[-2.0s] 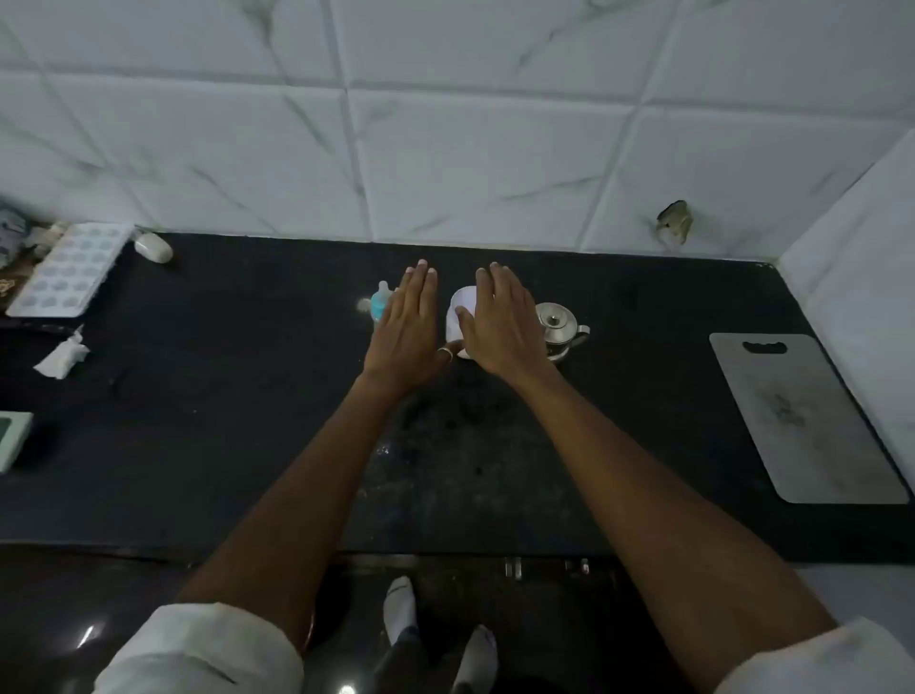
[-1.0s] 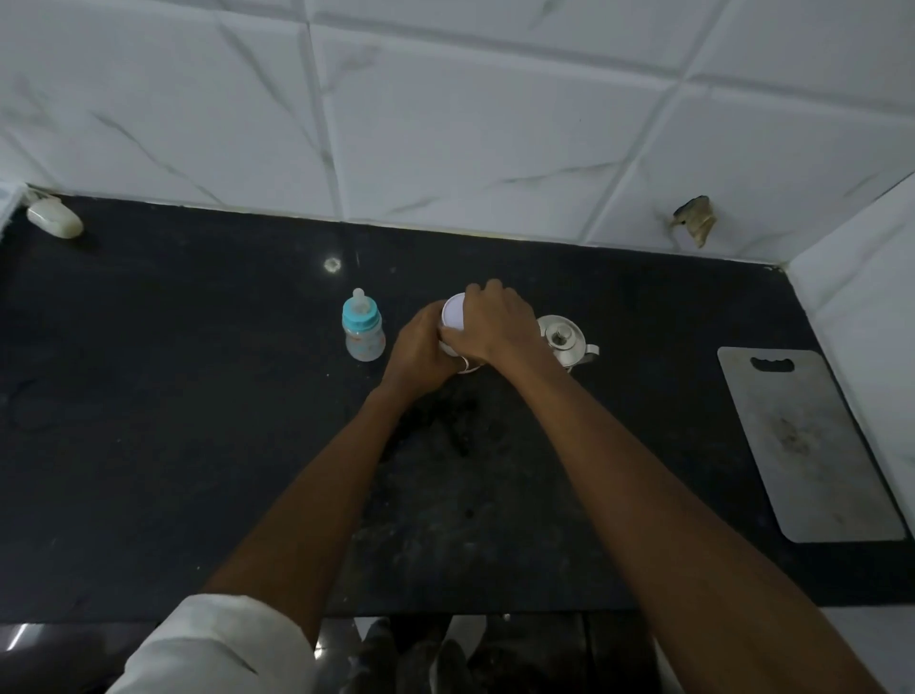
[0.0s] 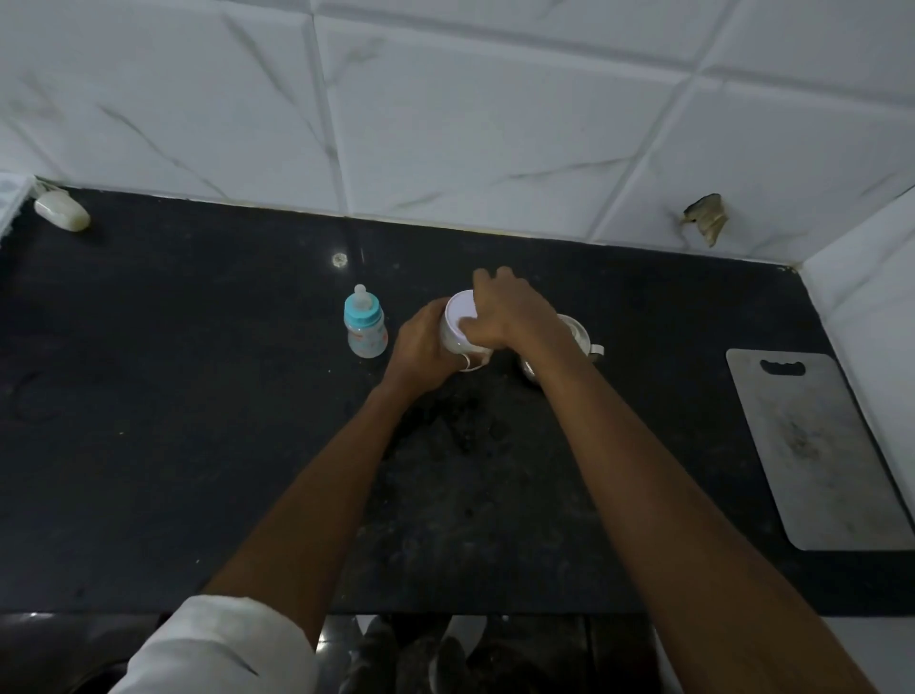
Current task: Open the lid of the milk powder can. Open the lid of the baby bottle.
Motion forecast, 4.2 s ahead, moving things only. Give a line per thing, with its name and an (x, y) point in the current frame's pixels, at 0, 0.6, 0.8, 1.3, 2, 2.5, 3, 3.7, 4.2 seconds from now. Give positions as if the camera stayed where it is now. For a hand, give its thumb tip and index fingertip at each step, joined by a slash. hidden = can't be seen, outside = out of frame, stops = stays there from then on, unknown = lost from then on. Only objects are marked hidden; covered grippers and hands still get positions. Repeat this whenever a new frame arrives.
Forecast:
round pale lavender lid: (465, 310) (459, 313) (456, 307) (462, 310) (459, 310) (462, 308) (532, 401) (544, 434) hidden
clear milk powder jar: (462, 343) (456, 343) (457, 347) (456, 343) (453, 344) (452, 337) (471, 331) (474, 332) (469, 324)
left hand: (472, 358)/(453, 301) (472, 356)/(454, 306) (478, 358)/(455, 307) (474, 359)/(454, 305) (474, 358)/(453, 304) (471, 358)/(452, 303) (483, 360)/(455, 306) (482, 360)/(455, 307) (481, 360)/(428, 299)
right hand: (463, 326)/(478, 279) (452, 339)/(452, 283) (437, 315)/(475, 284) (458, 335)/(469, 284) (452, 332)/(467, 287) (452, 338)/(468, 283) (508, 419)/(553, 374) (510, 438)/(568, 401) (501, 380)/(532, 358)

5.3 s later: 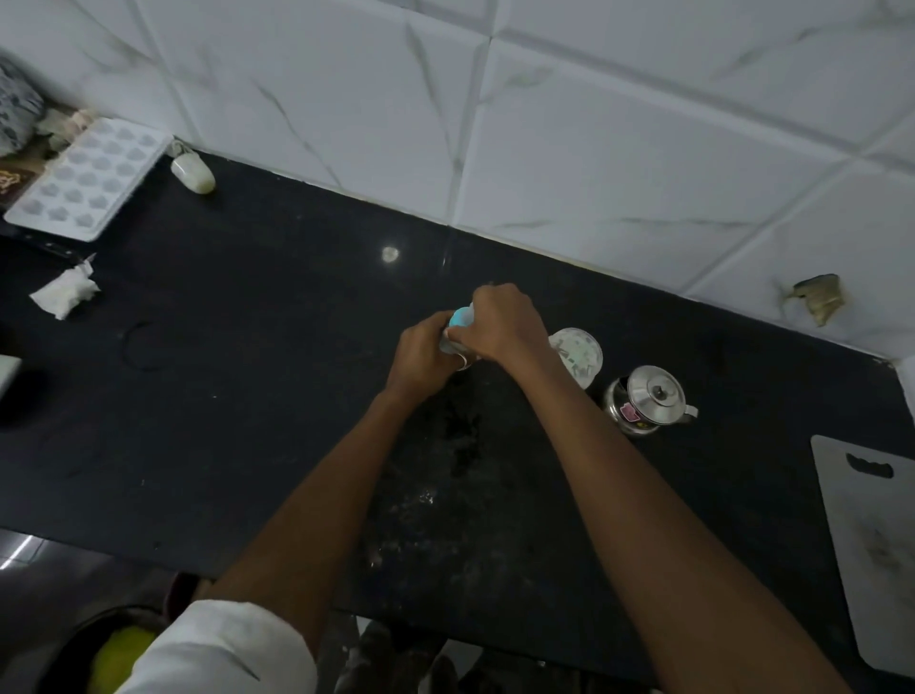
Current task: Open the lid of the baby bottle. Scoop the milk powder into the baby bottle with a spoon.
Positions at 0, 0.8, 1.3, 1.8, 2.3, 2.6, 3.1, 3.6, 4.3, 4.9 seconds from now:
clear baby bottle: (450, 343) (449, 344) (437, 333) (428, 333) (443, 339) stops
blue bottle cap with teat: (460, 319) (457, 321) (483, 323) (467, 364) (480, 365) stops
left hand: (471, 353)/(465, 321) (472, 356)/(461, 341) (456, 353)/(439, 317) (446, 354)/(430, 317) (485, 328)/(433, 263) (580, 375)/(546, 295) (585, 405)/(578, 343) (587, 389)/(573, 334) (556, 391)/(561, 313) (558, 391)/(551, 311)
right hand: (448, 332)/(476, 310) (457, 338)/(454, 311) (484, 335)/(490, 304) (470, 380)/(476, 340) (504, 327)/(514, 320) (590, 342)/(583, 330) (586, 355)/(576, 337) (602, 340)/(603, 329) (601, 376)/(589, 361) (621, 366)/(605, 357)

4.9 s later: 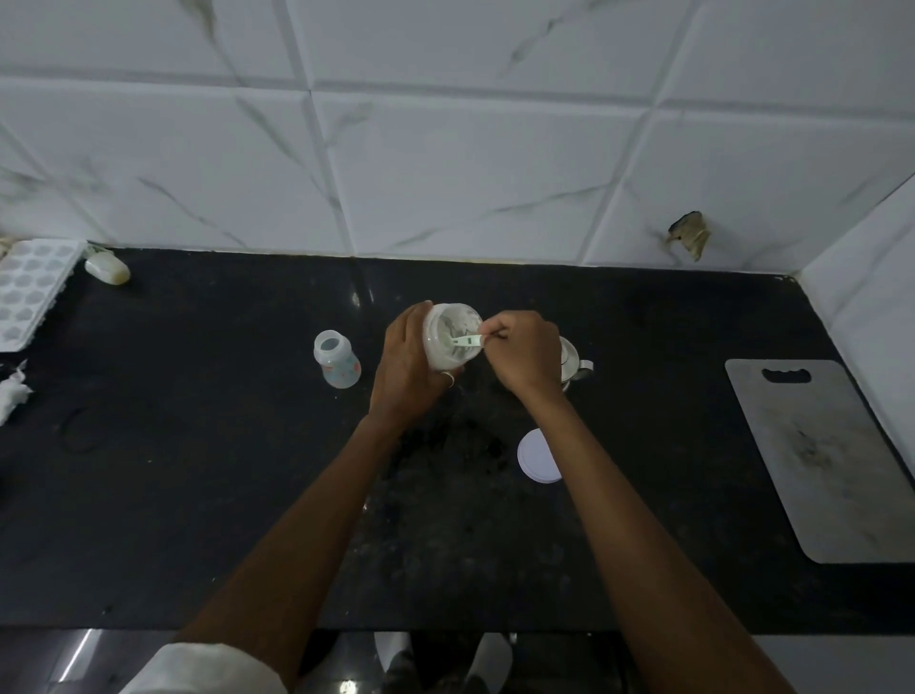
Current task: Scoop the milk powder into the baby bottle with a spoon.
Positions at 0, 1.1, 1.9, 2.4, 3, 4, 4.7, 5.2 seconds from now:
clear milk powder jar: (450, 336) (470, 360) (466, 367) stops
clear baby bottle: (337, 359) (337, 359) (337, 359) (329, 357) (339, 313) (389, 261) (380, 258) (382, 254)
small pale green spoon: (466, 341) (490, 342) (417, 300) (347, 319) (359, 288) (416, 209) (394, 207) (388, 204)
left hand: (454, 376)/(426, 307) (498, 388)/(470, 338) (377, 333)/(329, 300) (354, 373)/(308, 334) (365, 328)/(341, 301) (416, 270)/(378, 224) (407, 262)/(366, 220) (406, 259)/(365, 220)
right hand: (494, 339)/(478, 335) (527, 350)/(514, 339) (460, 314)/(448, 303) (380, 329)/(375, 321) (400, 305)/(393, 296) (471, 208)/(458, 195) (450, 204)/(435, 193) (442, 209)/(429, 199)

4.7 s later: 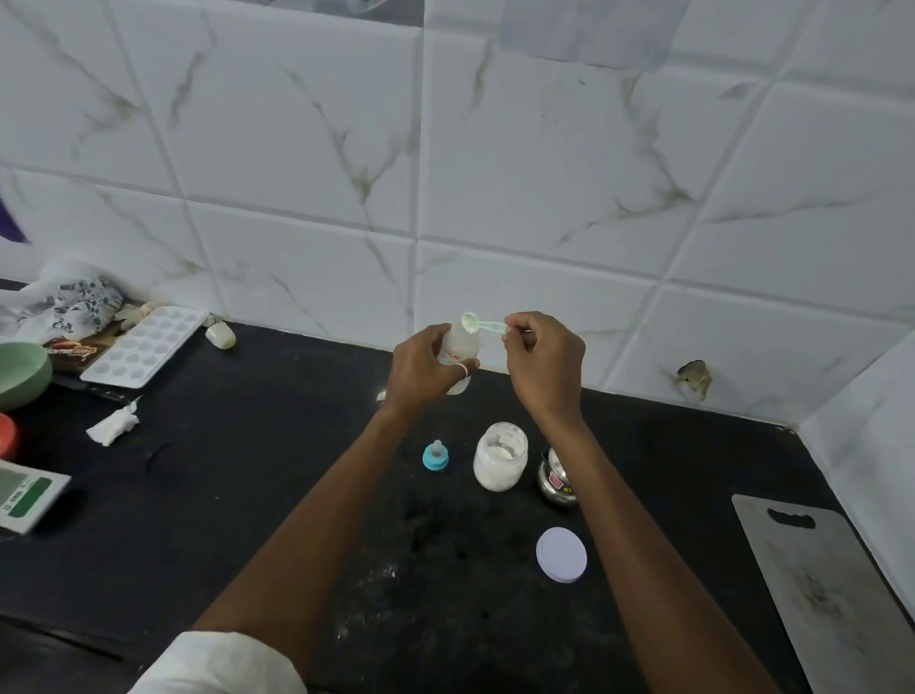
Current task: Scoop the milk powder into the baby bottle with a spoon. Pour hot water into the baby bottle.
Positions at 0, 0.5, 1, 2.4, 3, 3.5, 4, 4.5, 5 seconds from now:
clear baby bottle: (457, 356) (459, 354) (459, 357) (455, 429) (455, 430) (513, 410) (533, 411) stops
small pale green spoon: (483, 325) (480, 323) (477, 324) (507, 436) (504, 438) (514, 447) stops
small steel kettle: (556, 478) (556, 478) (556, 478) (556, 478) (556, 478) (556, 478) (575, 472) (573, 472) (594, 453)
left hand: (476, 363)/(449, 329) (475, 360)/(449, 329) (476, 364)/(451, 332) (469, 442)/(454, 415) (470, 445)/(454, 415) (526, 428)/(511, 394) (546, 425)/(521, 391) stops
right hand: (518, 328)/(508, 320) (512, 330)/(504, 323) (502, 339)/(497, 327) (522, 436)/(510, 433) (520, 438)/(514, 432) (595, 429)/(594, 446) (608, 458)/(600, 482) (601, 452)/(593, 486) (620, 436)/(612, 470)

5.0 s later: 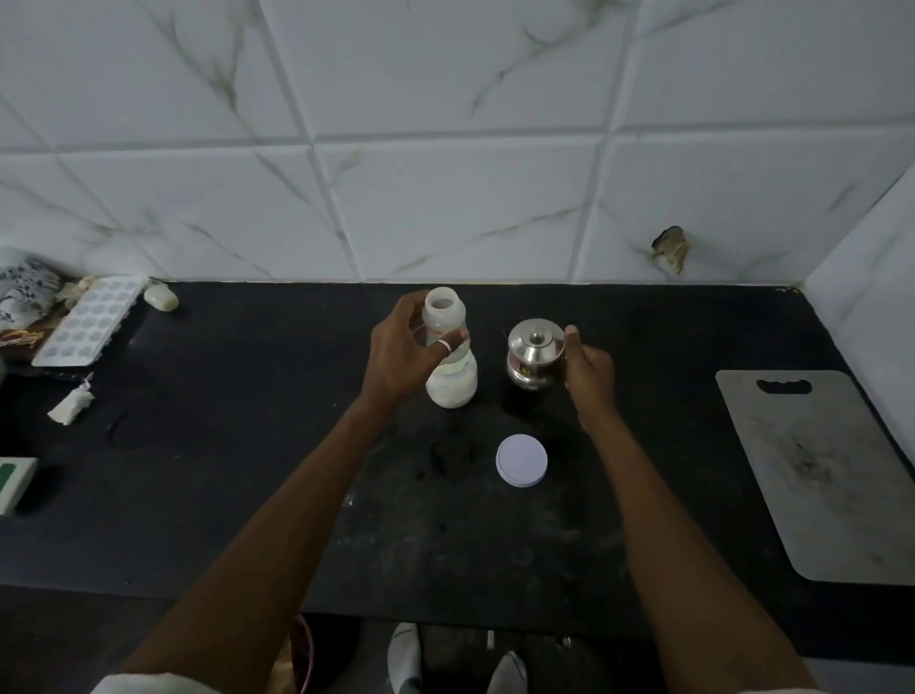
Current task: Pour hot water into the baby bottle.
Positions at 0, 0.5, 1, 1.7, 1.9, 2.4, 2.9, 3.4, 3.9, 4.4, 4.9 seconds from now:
clear baby bottle: (445, 321) (404, 229) (346, 202) (348, 210) (341, 210) (340, 216) (341, 214) (345, 209) (350, 208) (352, 208) (358, 209)
small steel kettle: (535, 353) (491, 201) (365, 95) (369, 97) (364, 95) (348, 90) (353, 87) (362, 87) (358, 83) (373, 89) (404, 127)
left hand: (464, 335)/(437, 302) (427, 235)/(390, 193) (365, 203)/(331, 160) (365, 206)/(332, 166) (358, 205)/(322, 165) (358, 212)/(323, 170) (360, 210)/(325, 169) (362, 208)/(326, 167) (366, 206)/(330, 167) (369, 207)/(333, 168) (375, 206)/(342, 167)
right hand: (568, 330)/(560, 368) (542, 133)/(540, 186) (404, 2)/(450, 27) (367, 18)/(410, 40) (360, 14)/(403, 33) (345, 18)/(368, 5) (344, 13)/outside (342, 11)/(367, 11) (343, 11)/outside (353, 15)/(375, 0) (404, 50)/(440, 46)

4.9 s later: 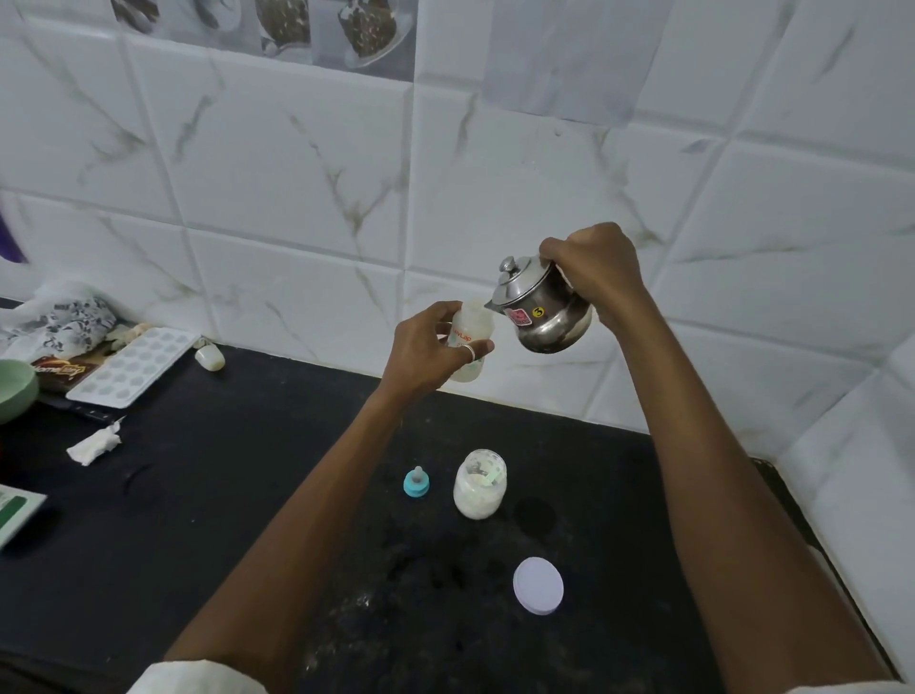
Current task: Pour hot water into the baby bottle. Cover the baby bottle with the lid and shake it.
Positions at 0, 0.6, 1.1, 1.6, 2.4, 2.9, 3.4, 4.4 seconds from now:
clear baby bottle: (469, 341) (513, 399) (499, 424) (501, 434) (454, 425) (362, 450) (357, 460) (426, 401)
blue bottle cap with teat: (416, 481) (416, 481) (416, 481) (416, 481) (416, 481) (411, 484) (413, 487) (438, 365)
small steel kettle: (540, 305) (591, 423) (563, 486) (556, 500) stops
left hand: (487, 343)/(461, 307) (532, 406)/(509, 372) (515, 433)/(495, 403) (516, 446)/(494, 415) (471, 436)/(450, 405) (381, 459)/(362, 430) (373, 470)/(357, 442) (452, 400)/(435, 366)
right hand: (546, 257)/(576, 264) (622, 407)/(630, 414) (590, 481)/(600, 490) (582, 497)/(592, 504) (537, 412)/(539, 430) (406, 469)/(413, 438) (413, 493)/(406, 466) (434, 374)/(438, 357)

